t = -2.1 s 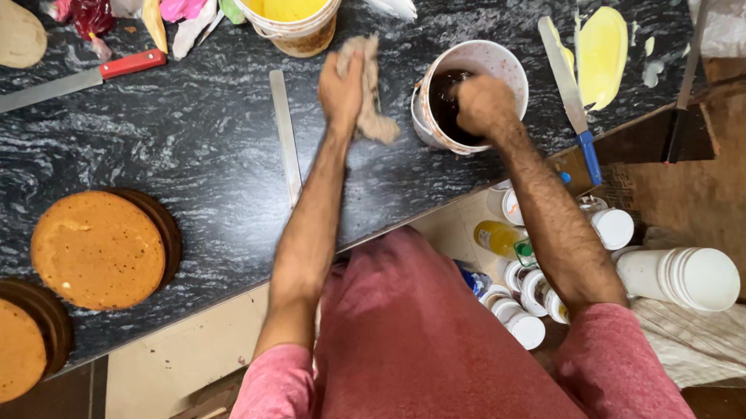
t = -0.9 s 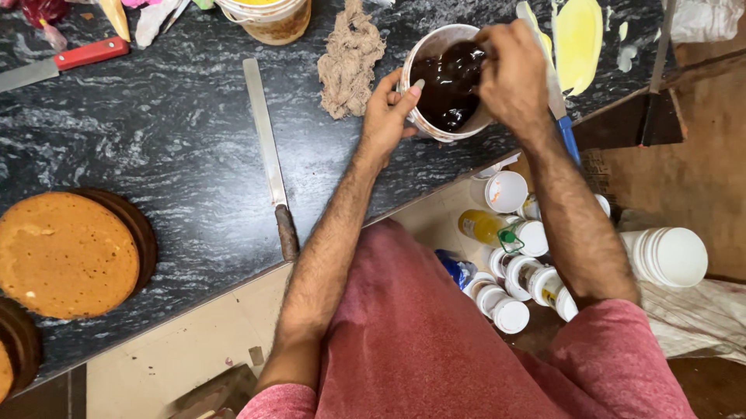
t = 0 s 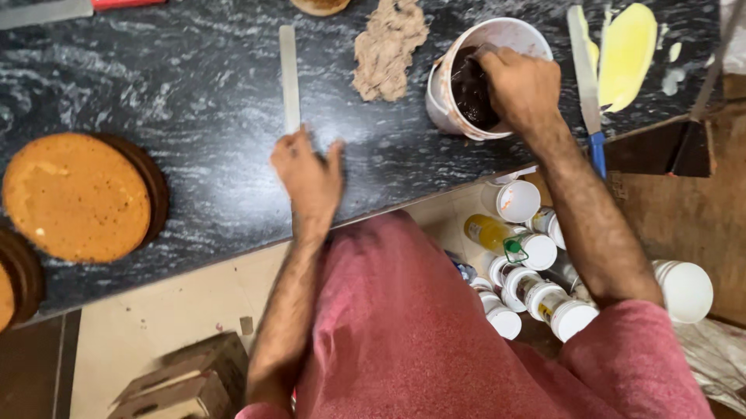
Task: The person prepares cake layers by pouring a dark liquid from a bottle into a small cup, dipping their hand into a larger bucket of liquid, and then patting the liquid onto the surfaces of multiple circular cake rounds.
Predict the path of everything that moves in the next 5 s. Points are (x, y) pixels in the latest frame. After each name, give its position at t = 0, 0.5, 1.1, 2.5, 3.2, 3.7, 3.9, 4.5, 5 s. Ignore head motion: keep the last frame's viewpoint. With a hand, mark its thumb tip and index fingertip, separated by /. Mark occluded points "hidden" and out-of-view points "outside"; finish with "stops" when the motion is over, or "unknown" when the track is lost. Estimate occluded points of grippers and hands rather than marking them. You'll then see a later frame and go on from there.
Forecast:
small clear plastic cup: (480, 72) (492, 87) (522, 60) hidden hidden (515, 85) stops
long knife with wooden handle: (291, 119) (323, 139) (343, 126) (317, 103) stops
round sponge cake layer: (77, 197) (77, 197) (77, 197) (10, 168) (202, 171) (291, 176) (266, 147) (280, 67) (280, 67)
round sponge cake layer: hidden hidden hidden hidden hidden hidden (286, 213) (266, 176) (214, 191)
left hand: (345, 145)/(309, 125) (359, 187)/(331, 160) (378, 187)/(350, 160) (37, 165)/(15, 156) (179, 175)/(147, 146) (223, 184)/(210, 168) (210, 211)/(210, 194) (245, 188)/(220, 177) (190, 199)/(163, 193)
right hand: (494, 71)/(485, 59) (493, 94)/(480, 76) (541, 67)/(533, 51) (75, 190)/(35, 174) (226, 169)/(246, 142) (298, 176)/(320, 153) (266, 122)/(280, 96) (335, 155)/(341, 140) (338, 161)/(347, 155)

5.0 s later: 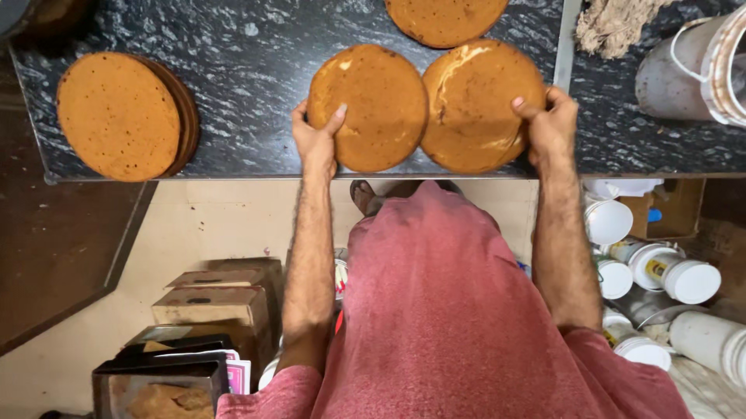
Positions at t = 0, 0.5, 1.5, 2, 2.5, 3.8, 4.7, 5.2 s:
round sponge cake layer: (367, 107) (385, 97) (340, 128) stops
round sponge cake layer: (483, 106) (509, 110) (434, 134) stops
round sponge cake layer: (119, 116) (119, 116) (136, 132) (124, 134) (127, 7) (103, 27) stops
round sponge cake layer: hidden hidden hidden hidden (125, 148) (91, 155) (61, 154) (61, 154)
round sponge cake layer: hidden hidden hidden hidden hidden (177, 137) (205, 122) (205, 122)
left hand: (343, 108)/(312, 98) (361, 103)/(323, 90) (60, 132)/(26, 116) (69, 145)/(65, 131) (138, 146)/(96, 133) (91, 172)/(9, 174) (307, 221)/(285, 193) (441, 190)/(398, 137)
right hand: (514, 101)/(521, 98) (540, 103)/(558, 96) (232, 116)/(237, 94) (138, 128)/(164, 101) outside (205, 134)/(223, 84) (699, 111)/(729, 92) (718, 65)/(736, 47)

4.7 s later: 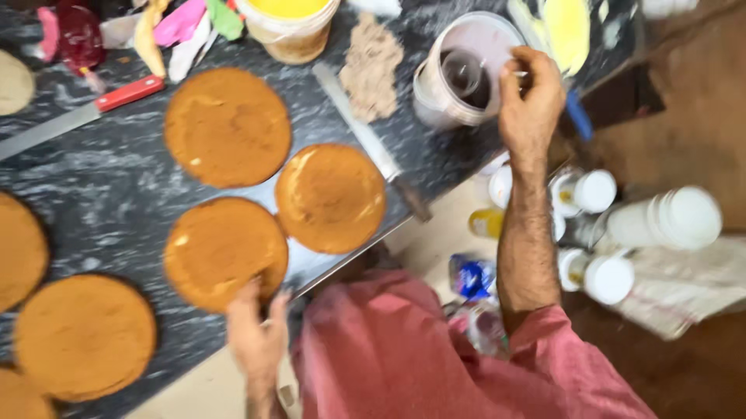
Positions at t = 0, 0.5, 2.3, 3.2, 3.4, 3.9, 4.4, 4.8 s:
small clear plastic cup: (463, 74) (463, 74) (422, 158) (416, 130) (412, 121) (399, 130) (396, 122) (408, 108)
left hand: (284, 297)/(253, 283) (385, 215)/(326, 191) (251, 42)/(236, 50) (303, 104)/(281, 85) (381, 186)/(349, 147) (389, 186)/(332, 163) (399, 172)/(342, 154) (398, 158)/(342, 141)
right hand: (506, 70)/(514, 49) (514, 33)/(514, 18) (448, 156)/(435, 138) (439, 137)/(432, 118) (436, 123)/(427, 106) (420, 119)/(413, 106) (418, 109)/(409, 99) (431, 95)/(424, 83)

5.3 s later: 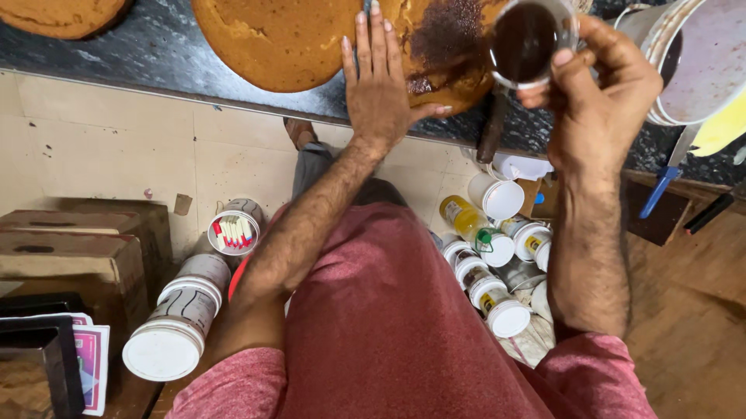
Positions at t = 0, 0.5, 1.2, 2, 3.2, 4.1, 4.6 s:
small clear plastic cup: (532, 42) (572, 10) (532, 26) (538, 48) outside (437, 39) outside
left hand: (448, 114)/(385, 27) (458, 86)/(421, 2) (439, 105)/(376, 15) (454, 171)/(435, 72) (454, 84)/outside (428, 99)/(337, 39) (422, 86)/(342, 10)
right hand: (563, 46)/(566, 21) (613, 3)/outside (561, 32)/(574, 5) (571, 58)/(582, 30) outside (462, 58)/(469, 38) outside

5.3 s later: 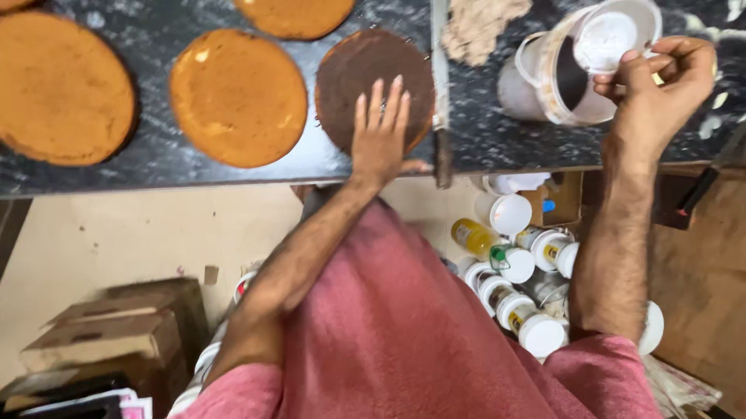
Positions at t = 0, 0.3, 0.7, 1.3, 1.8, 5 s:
small clear plastic cup: (611, 41) (585, 61) (577, 83) (593, 87) outside hidden
left hand: (426, 170)/(405, 90) (415, 175)/(378, 98) (424, 156)/(385, 79) (406, 165)/(383, 101) outside (324, 6)/outside
right hand: (628, 56)/(657, 48) (595, 71)/(600, 45) (590, 93)/(573, 64) (616, 97)/(620, 62) outside outside

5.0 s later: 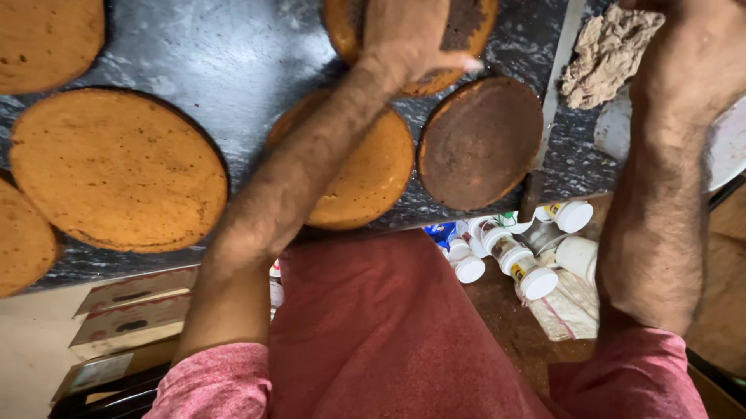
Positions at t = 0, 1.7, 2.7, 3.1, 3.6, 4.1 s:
small clear plastic cup: hidden (522, 8) (703, 95) (677, 175) (731, 182) outside
left hand: (475, 75)/outside (426, 110)/outside (396, 202)/(316, 141) (383, 209)/(297, 138) (434, 241)/(389, 195) (408, 233)/(332, 220)
right hand: outside outside (721, 126)/(745, 122) (687, 184)/(695, 168) outside outside

